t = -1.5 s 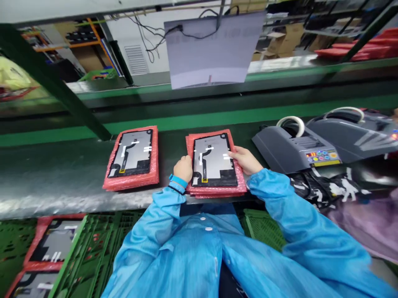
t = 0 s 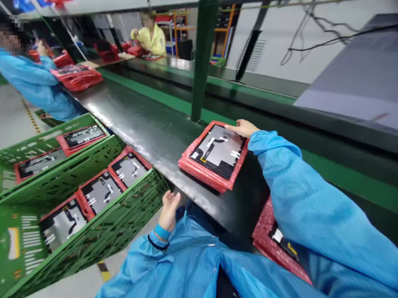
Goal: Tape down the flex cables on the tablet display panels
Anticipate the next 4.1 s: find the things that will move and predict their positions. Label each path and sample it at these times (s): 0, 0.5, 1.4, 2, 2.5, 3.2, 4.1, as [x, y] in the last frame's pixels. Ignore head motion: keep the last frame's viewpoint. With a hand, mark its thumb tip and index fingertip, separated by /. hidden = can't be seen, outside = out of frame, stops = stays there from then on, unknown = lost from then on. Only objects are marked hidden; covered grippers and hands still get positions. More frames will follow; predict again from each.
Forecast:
display panel on pink bubble wrap: [218, 150] [214, 165] [132, 172] [45, 163] [46, 160] [47, 160] hidden
stack of display panels in pink bubble wrap: [216, 156] [215, 166] [128, 172] [52, 167] [53, 162] [52, 162] hidden
left hand: [179, 191]/[171, 190] [182, 178]/[192, 182] [90, 183]/[105, 180] [10, 176]/[22, 172] [23, 171]/[16, 171] [44, 173]/[26, 164] [168, 171]/[179, 159]
right hand: [225, 128]/[232, 128] [216, 147]/[218, 150] [134, 151]/[146, 157] [58, 151]/[58, 155] [53, 162]/[60, 152] [50, 157]/[49, 146] [208, 176]/[202, 174]

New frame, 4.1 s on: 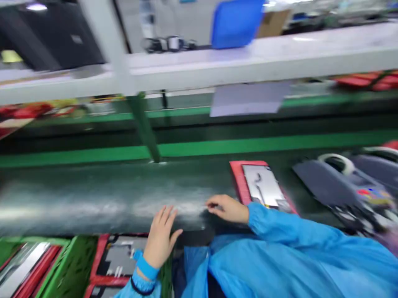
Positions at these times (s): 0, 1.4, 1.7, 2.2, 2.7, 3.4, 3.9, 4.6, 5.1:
white tape strip: hidden [339, 199] [270, 177] [261, 176] stops
white tape strip: hidden hidden hidden hidden hidden hidden [383, 212] [329, 198] [294, 187]
white tape strip: hidden hidden hidden hidden hidden [381, 208] outside [348, 191] [308, 179]
left hand: [179, 228]/[179, 211] [259, 180]/[259, 178] [261, 189]/[262, 180] [261, 191]/[263, 181] [261, 191]/[262, 181] [260, 186]/[260, 175] [273, 178]/[270, 172] [321, 197]/[309, 193] [288, 186]/[286, 189]
right hand: [210, 210]/[205, 210] [346, 200]/[343, 202] [273, 177]/[273, 179] [266, 175]/[262, 177] [260, 175]/[263, 178] [390, 207]/[378, 214] outside [336, 200]/[349, 196] [302, 188]/[309, 183]

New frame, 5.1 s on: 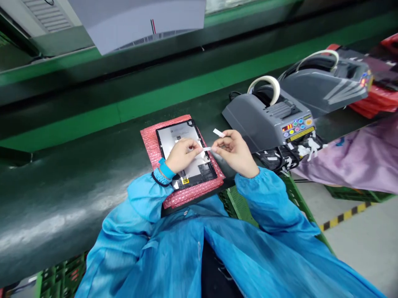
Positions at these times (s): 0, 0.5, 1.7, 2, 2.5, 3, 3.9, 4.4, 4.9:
white tape strip: [218, 132] [211, 133] [211, 138] [203, 145] [202, 144] [202, 145] [117, 161] stops
left hand: [202, 149]/[199, 153] [198, 147]/[196, 151] [192, 142]/[191, 142] [199, 142]/[198, 146] [197, 141]/[195, 147] [197, 143]/[195, 148] [156, 151]/[154, 156] [154, 162]/[156, 168] [155, 164]/[157, 164]
right hand: [211, 148]/[222, 137] [204, 147]/[213, 136] [207, 139]/[215, 139] [203, 142]/[207, 147] [204, 142]/[206, 145] [202, 145]/[205, 146] [205, 152]/[203, 151] [203, 148]/[197, 143] [201, 145]/[198, 146]

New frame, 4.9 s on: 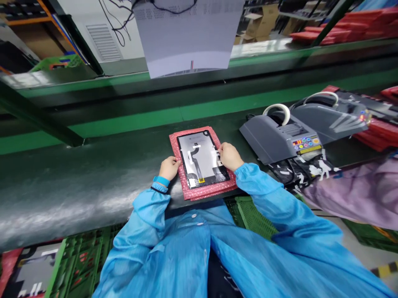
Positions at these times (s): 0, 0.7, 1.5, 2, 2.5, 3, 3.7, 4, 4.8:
display panel on pink bubble wrap: [202, 159] [139, 162] [136, 160] stops
white tape strip: hidden hidden [301, 156] [220, 146] [201, 148] stops
white tape strip: hidden hidden hidden hidden hidden hidden hidden [303, 158] [322, 153]
left hand: [178, 162]/[179, 162] [122, 163]/[116, 156] [197, 149]/[198, 146] [197, 159]/[201, 154] [200, 168]/[203, 154] [200, 168]/[202, 154] [200, 165]/[201, 149] [198, 160]/[198, 148] [223, 160]/[223, 150]

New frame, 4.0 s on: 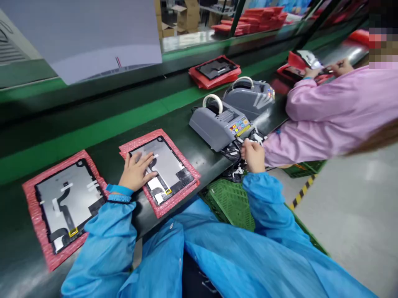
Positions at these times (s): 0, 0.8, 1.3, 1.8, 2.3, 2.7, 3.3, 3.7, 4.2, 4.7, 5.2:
white tape strip: hidden [241, 140] [198, 159] [181, 156] [179, 156] [177, 159] stops
white tape strip: [241, 141] [251, 133] [205, 142] [187, 140] [183, 141] [180, 144] [180, 146] [177, 150] [176, 155] stops
left hand: [156, 171]/[154, 157] [178, 164]/[177, 154] [198, 158]/[193, 159] [179, 156]/[177, 161] [176, 157]/[175, 161] [174, 159]/[172, 163] [175, 161]/[172, 164] [168, 154]/[167, 155] [170, 156]/[171, 159] stops
right hand: [243, 137]/[242, 148] [241, 137]/[250, 138] [200, 158]/[209, 147] [182, 155]/[190, 144] [179, 154]/[186, 144] [179, 158]/[182, 147] [179, 160]/[182, 148] [177, 148]/[182, 151] [175, 152]/[180, 156] [176, 155]/[178, 156] [176, 155]/[177, 157]

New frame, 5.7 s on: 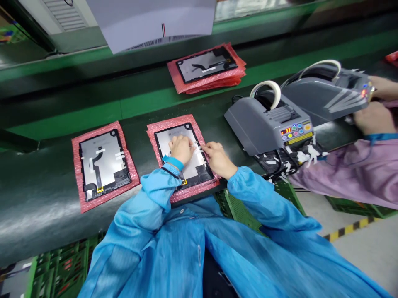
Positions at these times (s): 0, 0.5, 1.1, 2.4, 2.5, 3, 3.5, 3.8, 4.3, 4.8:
display panel on pink bubble wrap: [183, 158] [185, 157] [180, 160] [101, 167] stops
stack of display panels in pink bubble wrap: [207, 68] [207, 68] [207, 68] [165, 69] [163, 67] [144, 62] [139, 65] [136, 56] [151, 107] [185, 168]
left hand: [194, 147]/[191, 146] [152, 157]/[152, 162] [153, 164]/[155, 163] [174, 95]/[174, 106] [174, 92]/[175, 102] [169, 76]/[168, 85] [154, 81]/[159, 86] [147, 88]/[157, 89] [143, 129]/[148, 132] [160, 157]/[156, 150]
right hand: [208, 152]/[198, 147] [208, 148]/[205, 146] [185, 150]/[189, 145] [188, 49]/[191, 52] [177, 48]/[183, 49] unknown

